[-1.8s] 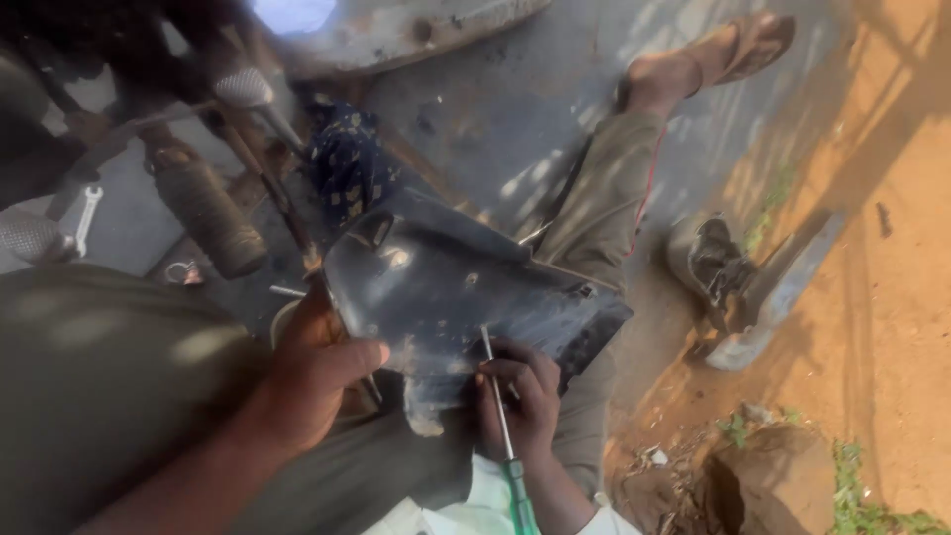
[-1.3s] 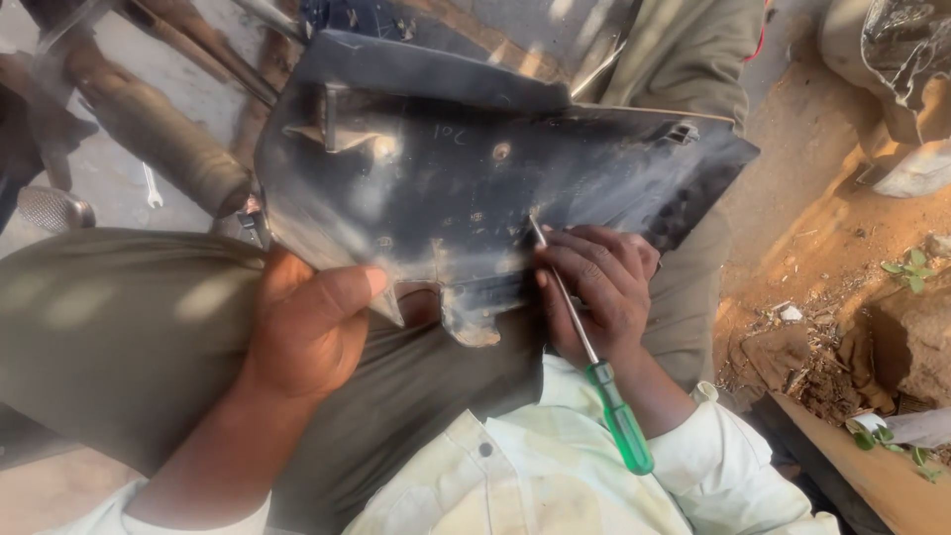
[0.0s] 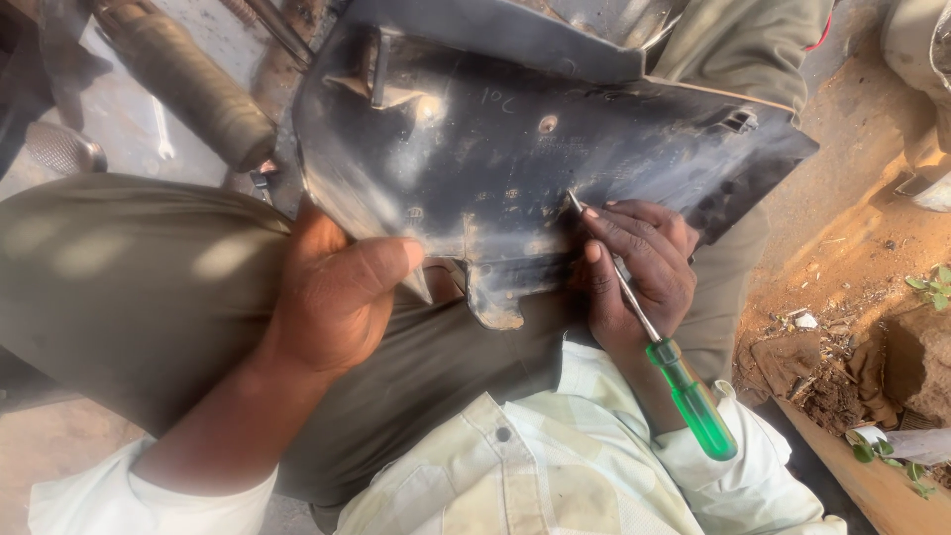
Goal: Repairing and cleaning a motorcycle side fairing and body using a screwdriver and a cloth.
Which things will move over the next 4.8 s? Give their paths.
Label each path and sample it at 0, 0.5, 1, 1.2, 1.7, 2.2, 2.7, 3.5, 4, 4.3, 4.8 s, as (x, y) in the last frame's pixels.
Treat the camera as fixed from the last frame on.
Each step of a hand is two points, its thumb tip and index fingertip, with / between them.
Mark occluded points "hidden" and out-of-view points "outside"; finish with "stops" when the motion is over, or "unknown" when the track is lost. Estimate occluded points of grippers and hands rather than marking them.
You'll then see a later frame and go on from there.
black plastic side fairing: (528, 152) (528, 146) (524, 146) (525, 146) (530, 148) (554, 138) (552, 150) (541, 156) (552, 155) stops
green-handled screwdriver: (649, 328) (646, 325) (646, 323) (652, 320) (653, 340) (685, 310) (724, 300) (682, 302) (658, 318) (646, 315) (647, 314)
left hand: (398, 252)/(407, 147) (405, 250)/(412, 141) (407, 249)/(410, 136) (407, 249)/(409, 131) (409, 250)/(411, 136) (420, 252)/(433, 177) (424, 258)/(426, 177) (421, 259)/(429, 159) (430, 261)/(434, 149) stops
right hand: (582, 236)/(587, 212) (583, 238)/(588, 211) (582, 235)/(585, 211) (587, 231)/(590, 205) (575, 238)/(578, 215) (584, 219)/(582, 201) (607, 210)/(599, 194) (571, 225)/(566, 210) (592, 222)/(602, 200) (581, 221)/(589, 201) (578, 220)/(588, 200)

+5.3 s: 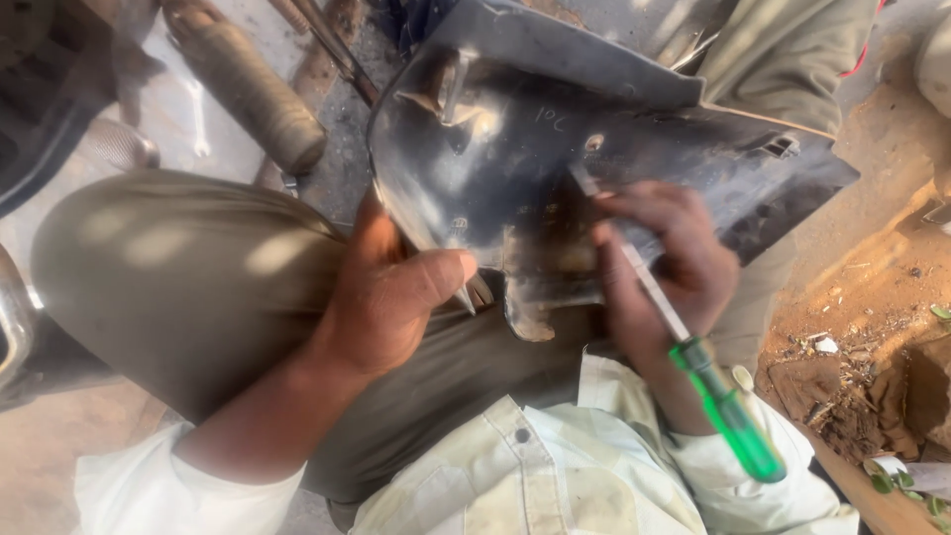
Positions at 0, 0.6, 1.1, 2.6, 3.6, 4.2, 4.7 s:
black plastic side fairing: (576, 169) (561, 182) (532, 189) (515, 190) (502, 238) (562, 206) (598, 214)
green-handled screwdriver: (676, 327) (696, 248) (678, 266) (669, 291) (722, 332) (531, 394) (612, 385)
left hand: (457, 268)/(457, 158) (469, 279)/(456, 142) (473, 284)/(453, 141) (493, 306)/(453, 143) (475, 356)/(466, 137) (460, 312)/(441, 145) (461, 307)/(458, 140)
right hand: (598, 225)/(606, 208) (563, 176)/(567, 151) (524, 191)/(531, 168) (506, 168)/(527, 139) (537, 232)/(551, 218) (441, 269)/(417, 241) (472, 285)/(449, 254)

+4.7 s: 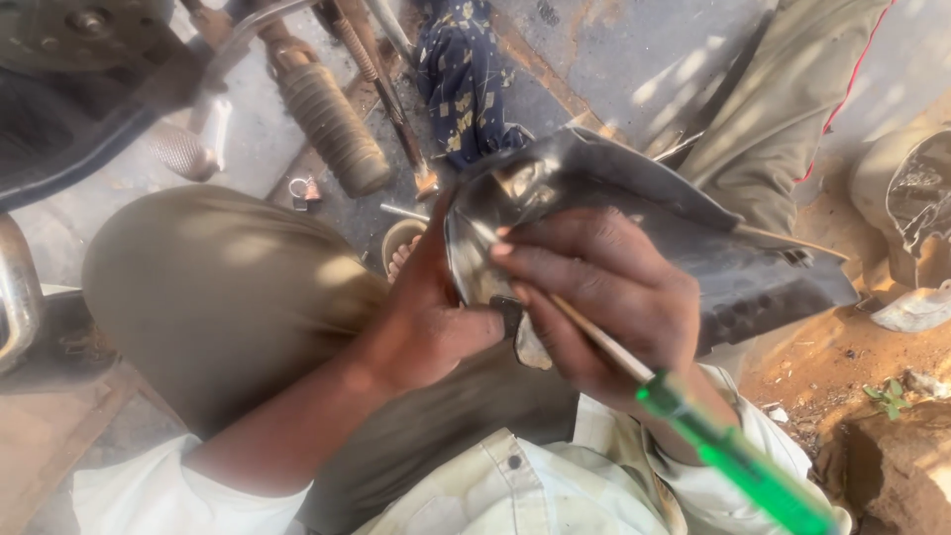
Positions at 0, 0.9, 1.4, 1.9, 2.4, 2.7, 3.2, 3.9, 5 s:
black plastic side fairing: (624, 238) (640, 232) (650, 230) (647, 228) (648, 228) (648, 229) (646, 226) (654, 228) (272, 117)
green-handled screwdriver: (648, 377) (676, 283) (677, 274) (681, 294) (698, 293) (709, 276) (707, 274) (731, 286) (597, 152)
dark blue patterned cloth: (464, 86) (464, 86) (464, 86) (464, 86) (464, 86) (464, 86) (464, 86) (464, 86) (507, 197)
left hand: (495, 318)/(501, 170) (491, 320)/(521, 191) (508, 319)/(533, 218) (504, 313)/(530, 219) (497, 315)/(519, 208) (498, 316)/(519, 227) (497, 313)/(526, 220) (502, 313)/(517, 223) (6, 164)/outside
right hand: (517, 289)/(504, 255) (561, 278)/(535, 258) (576, 291)/(545, 279) (560, 292)/(527, 268) (559, 261)/(533, 242) (564, 254)/(535, 230) (562, 251)/(536, 227) (564, 266)/(540, 240) (508, 228)/(512, 216)

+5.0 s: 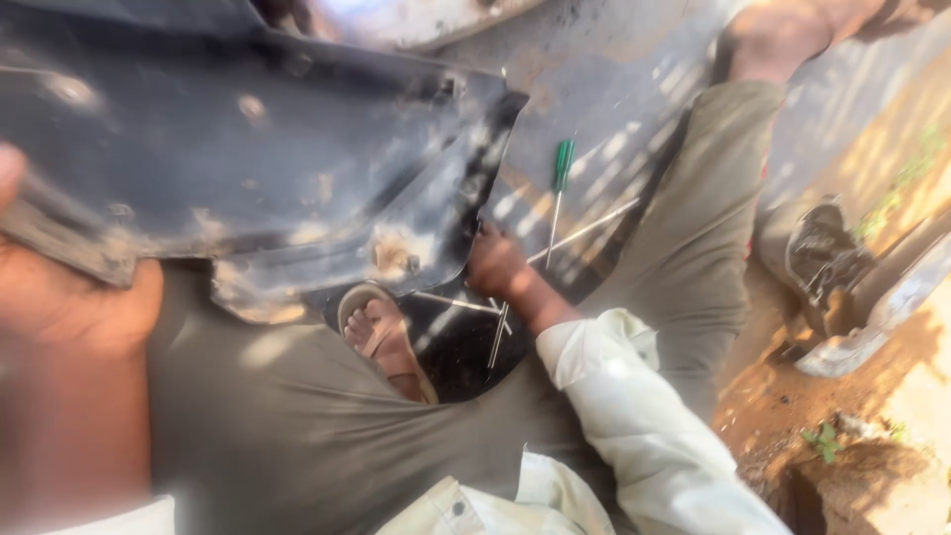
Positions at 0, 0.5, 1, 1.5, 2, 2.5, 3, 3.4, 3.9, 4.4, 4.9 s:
black plastic side fairing: (253, 156) (172, 178) (250, 180) (234, 254) (276, 300) (152, 355) (190, 322) (274, 326) (323, 313) (333, 334) (359, 285)
dark blue patterned cloth: (475, 241) (521, 194) (254, 261) (345, 276) (234, 172) (333, 278) (318, 272) (402, 233) (363, 274) (379, 270) (379, 264)
left hand: (4, 181)/outside outside (81, 214)/(42, 109) (42, 256)/(47, 151) (79, 261)/(111, 138) outside/(67, 159) (85, 291)/(141, 144) (206, 329)/(210, 156) (237, 326)/(230, 169) (236, 358)/(248, 197) (265, 287)/(244, 152)
right hand: (475, 270)/(478, 258) (569, 203)/(569, 174) (109, 460)/(27, 258) (177, 387)/(104, 247) (149, 263)/(70, 117) (267, 267)/(194, 203) (247, 193)/(99, 105) (357, 183)/(310, 141) (289, 240)/(261, 180) (352, 250)/(283, 193) (319, 203)/(260, 130)

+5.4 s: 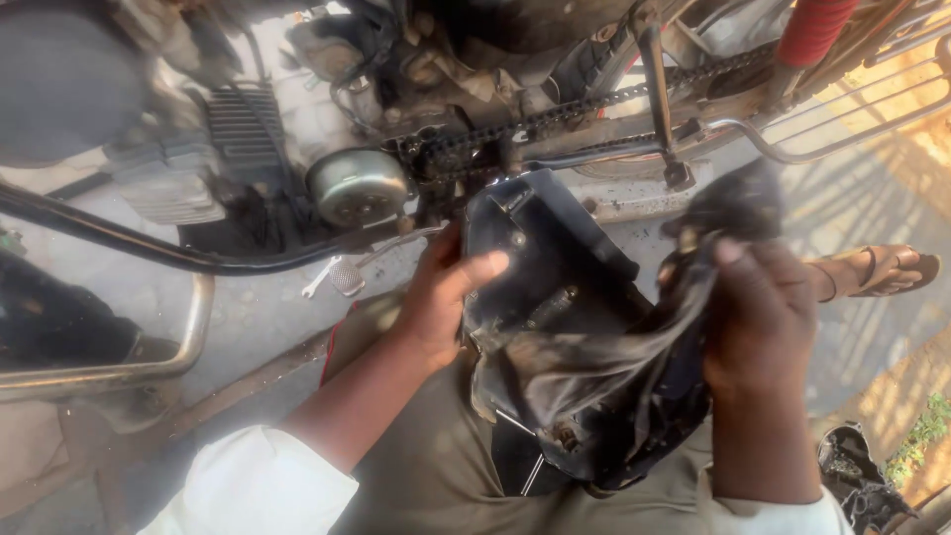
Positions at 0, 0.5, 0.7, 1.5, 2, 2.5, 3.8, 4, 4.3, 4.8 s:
black plastic side fairing: (572, 305) (573, 302) (577, 298) (576, 277) (554, 254) (556, 240) (583, 263) (580, 263) (572, 250) (550, 243)
dark blue patterned cloth: (676, 327) (539, 301) (555, 281) (614, 348) (635, 309) (576, 314) (555, 303) (505, 322) (562, 319) (535, 357)
left hand: (496, 264)/(501, 221) (510, 272)/(507, 216) (504, 260)/(508, 212) (443, 225)/(453, 209) (454, 230)/(446, 188) (442, 226)/(456, 188) (475, 260)/(472, 196) (488, 262)/(482, 198) (478, 245)/(469, 188) (449, 233)/(438, 176)
right hand: (707, 252)/(693, 244) (525, 296)/(534, 235) (542, 292)/(539, 241) (497, 356)/(485, 314) (617, 337)/(626, 307) (574, 348)/(589, 342) (560, 357)/(554, 311) (522, 361)/(524, 313) (566, 361)/(562, 314) (537, 374)/(539, 349)

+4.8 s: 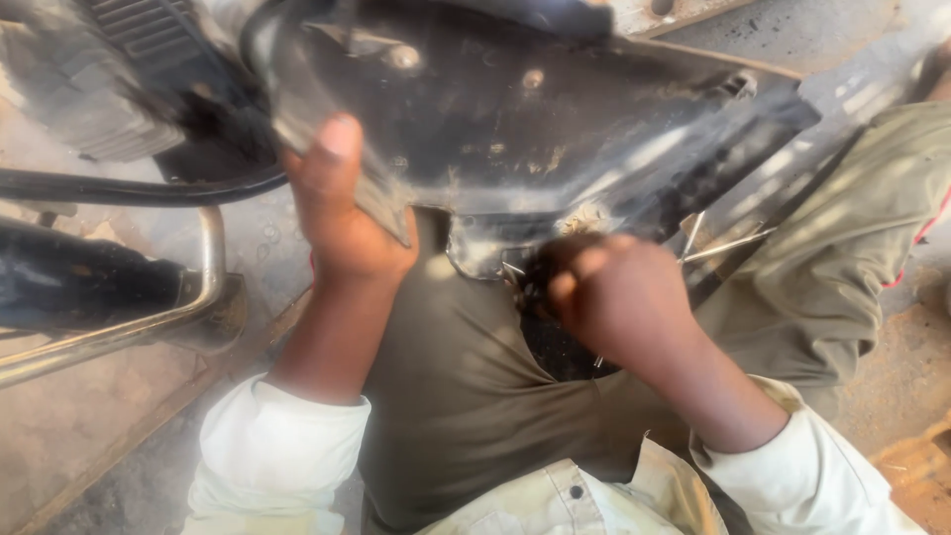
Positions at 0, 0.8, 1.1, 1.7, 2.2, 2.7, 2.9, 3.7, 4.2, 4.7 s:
black plastic side fairing: (520, 122) (519, 126) (518, 127) (520, 129) (527, 137) (544, 131) (542, 124) (602, 139) (536, 92) (487, 63)
dark blue patterned cloth: (553, 270) (487, 245) (486, 244) (474, 230) (487, 248) (509, 255) (495, 251) (597, 266) (657, 275) (611, 192)
left hand: (346, 143)/(330, 54) (369, 119)/(377, 57) (363, 116)/(373, 54) (383, 120)/(381, 52) (371, 116)/(374, 70) (377, 110)/(385, 113) (365, 107)/(383, 118) (444, 279)/(496, 148) (543, 193)/(548, 182) (503, 172)/(513, 157)
right hand: (557, 291)/(558, 259) (494, 293)/(498, 242) (483, 284)/(484, 246) (475, 268)/(481, 242) (500, 282)/(498, 250) (538, 310)/(506, 262) (529, 305)/(503, 254) (688, 240)/(661, 250) (685, 224)/(675, 259) (615, 258)/(621, 183)

